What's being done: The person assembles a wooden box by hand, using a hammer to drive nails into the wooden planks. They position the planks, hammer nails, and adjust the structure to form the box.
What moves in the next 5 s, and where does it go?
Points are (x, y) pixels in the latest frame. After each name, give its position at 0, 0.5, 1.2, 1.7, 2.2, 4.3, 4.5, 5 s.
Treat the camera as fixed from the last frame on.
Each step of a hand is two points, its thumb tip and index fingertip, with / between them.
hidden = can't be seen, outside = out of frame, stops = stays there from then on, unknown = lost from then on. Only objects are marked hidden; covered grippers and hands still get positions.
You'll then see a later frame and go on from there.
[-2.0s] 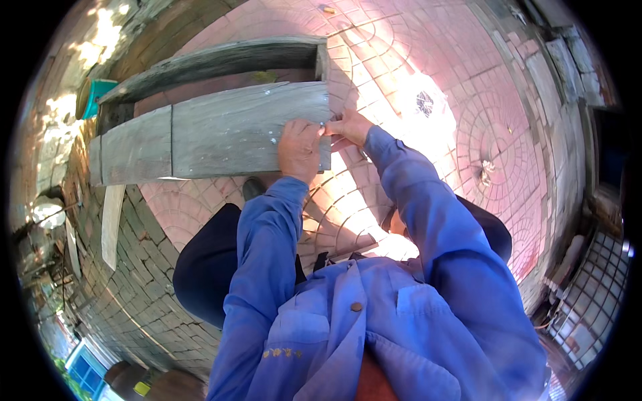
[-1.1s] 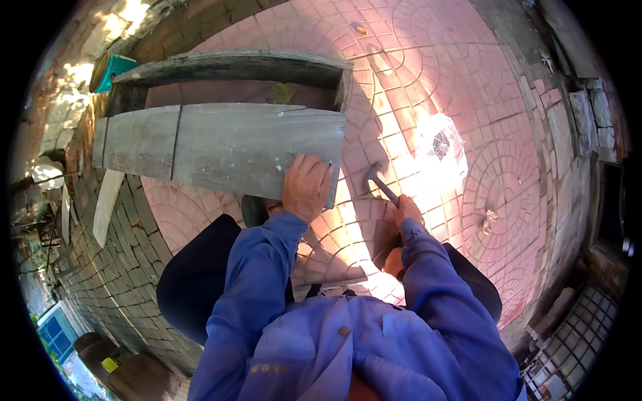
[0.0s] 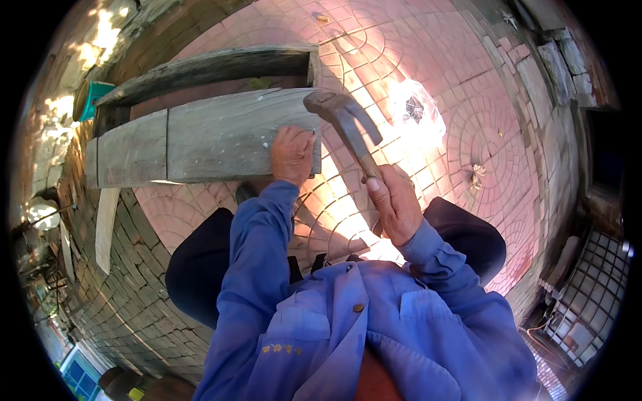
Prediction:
claw hammer: (357, 145) (348, 151) (358, 140) (401, 113) (416, 120) (348, 161) (343, 150) (350, 159)
left hand: (313, 138)/(312, 137) (316, 139)/(314, 138) (285, 122)/(272, 101) stops
right hand: (370, 179)/(372, 179) (364, 173)/(371, 181) (364, 175)/(371, 178) (376, 169)/(376, 177) (379, 173)/(375, 176) (355, 183)/(364, 184) (354, 175)/(360, 176) (355, 176)/(357, 190)

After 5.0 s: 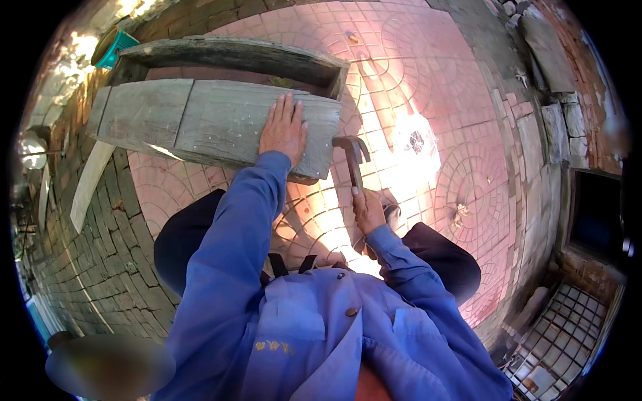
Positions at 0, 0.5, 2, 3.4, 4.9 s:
weathered wooden box: (225, 108) (225, 108) (215, 106) (227, 103) (293, 65)
claw hammer: (355, 172) (355, 204) (341, 209) stops
left hand: (306, 124)/(299, 101) (293, 121)/(296, 102) (220, 76)/(207, 74) (217, 72)/(196, 88) (176, 91)/(167, 102)
right hand: (356, 189)/(355, 202) (346, 212)/(349, 217) (324, 168)/(325, 173) (324, 171)/(306, 176) (297, 82)/(327, 94)

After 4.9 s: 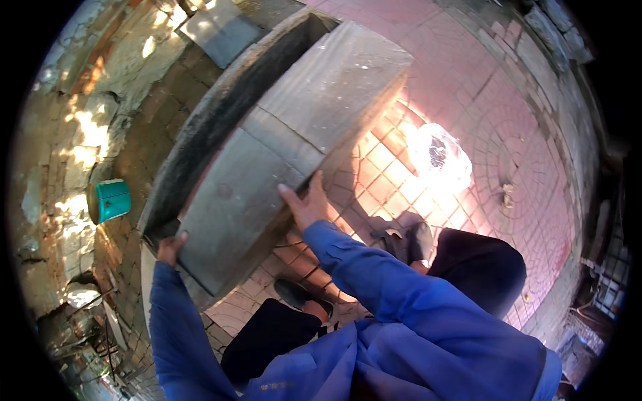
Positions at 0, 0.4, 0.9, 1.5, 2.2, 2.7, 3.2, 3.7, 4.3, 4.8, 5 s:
weathered wooden box: (271, 145) (300, 120) (353, 113) (357, 116) (368, 123) (367, 122) (368, 121) (367, 130) (364, 127) (364, 130) (366, 132)
left hand: (183, 234)/(182, 241) (241, 177)/(232, 189) (339, 155)/(320, 135) (311, 143)/(299, 154) (307, 150)/(300, 163) (308, 147)/(299, 164) stops
right hand: (282, 185)/(321, 169) (351, 82)/(363, 81) (423, 140)/(421, 145) (448, 162)/(449, 162) (425, 155)/(426, 157) (443, 147)/(437, 148) (436, 171)/(436, 171) (433, 155)/(434, 154) (449, 149)/(445, 150) (436, 163)/(437, 165) (432, 167)/(435, 165)

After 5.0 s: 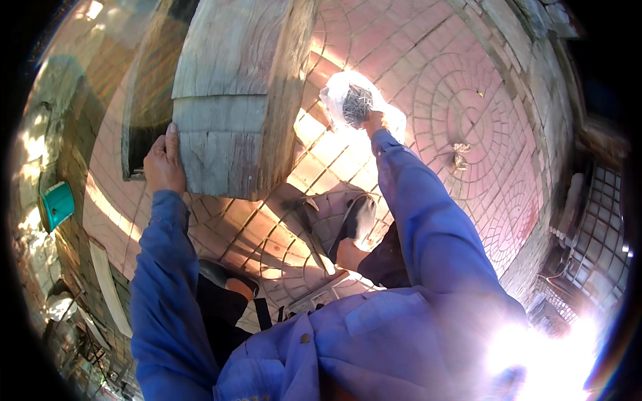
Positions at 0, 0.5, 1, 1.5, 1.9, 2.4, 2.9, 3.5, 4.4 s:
weathered wooden box: (219, 95) (216, 95) (227, 52) (199, 85) stops
claw hammer: (312, 233) (312, 233) (312, 233) (312, 233) (312, 233) (312, 233) (312, 233) (310, 231) (305, 304)
small metal nail: hidden (364, 105) (392, 95) (407, 157) (368, 161) (112, 227) hidden hidden (168, 190)
left hand: (170, 125)/(173, 148) (172, 126)/(174, 145) (183, 138)/(171, 124) (393, 192)/(387, 179) (372, 172)/(368, 169) (128, 222)/(130, 218) (247, 277)/(243, 276) (231, 273)/(227, 271) (170, 201)/(172, 198)
right hand: (360, 123)/(364, 121) (363, 104)/(363, 108) (400, 89)/(393, 90) (415, 148)/(417, 146) (371, 161)/(378, 157) (360, 134)/(364, 131) (309, 213)/(314, 210) (307, 239)/(316, 240) (299, 296)/(299, 301)

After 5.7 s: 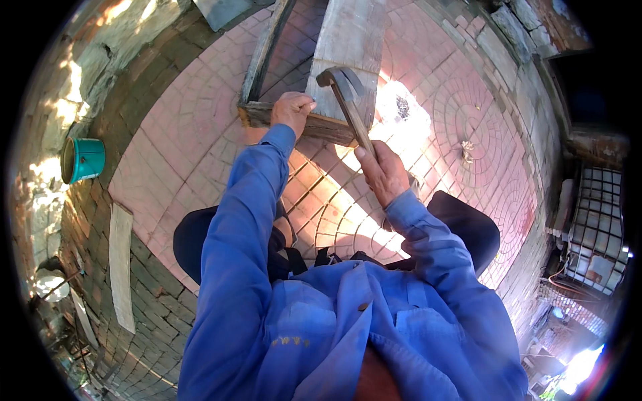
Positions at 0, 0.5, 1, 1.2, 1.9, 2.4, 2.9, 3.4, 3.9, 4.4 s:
weathered wooden box: (321, 60) (321, 60) (320, 68) (322, 71) (356, 85) (355, 91) (359, 95) stops
claw hammer: (350, 112) (336, 117) (396, 156) (410, 163) (428, 165) (396, 172) (406, 170) (408, 169) (409, 170) (399, 165)
left hand: (312, 106)/(310, 103) (311, 107)/(310, 104) (292, 120)/(288, 107) (292, 125)/(278, 112) (342, 151)/(330, 138) (339, 152)/(336, 136) (334, 151)/(335, 135) (347, 140)/(342, 129) (372, 88)/(349, 98) (368, 96)/(354, 102)
right hand: (359, 153)/(363, 154) (348, 144)/(352, 157) (386, 179)/(389, 185) (395, 179)/(398, 185) (413, 186)/(413, 191) (392, 196)/(396, 204) (402, 192)/(402, 202) (398, 191)/(398, 198) stops

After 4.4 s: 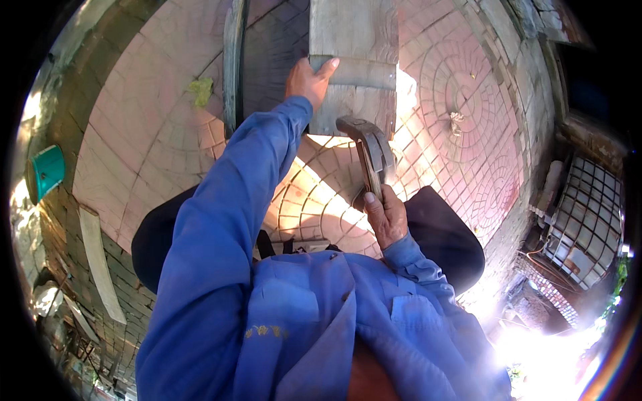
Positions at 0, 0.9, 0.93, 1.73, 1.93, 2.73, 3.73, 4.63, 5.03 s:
weathered wooden box: (326, 60) (331, 61) (329, 59) (329, 63) (328, 56) (331, 45) (327, 54) (325, 61) (330, 62)
claw hammer: (370, 160) (365, 146) (366, 142) (356, 164) (379, 152) (366, 101) (334, 83) (332, 63) (324, 36)
left hand: (336, 66)/(318, 70) (345, 66)/(318, 70) (342, 66)/(316, 71) (339, 60)/(315, 69) (335, 63)/(315, 74) (318, 59)/(302, 40) (245, 75)/(228, 72) stops
right hand: (368, 198)/(370, 196) (368, 187)/(367, 197) (375, 186)/(371, 198) (371, 202)/(371, 207) (373, 195)/(374, 204) (384, 135)/(395, 146) (373, 75)/(347, 62) (369, 55)/(347, 48) (364, 46)/(341, 34)

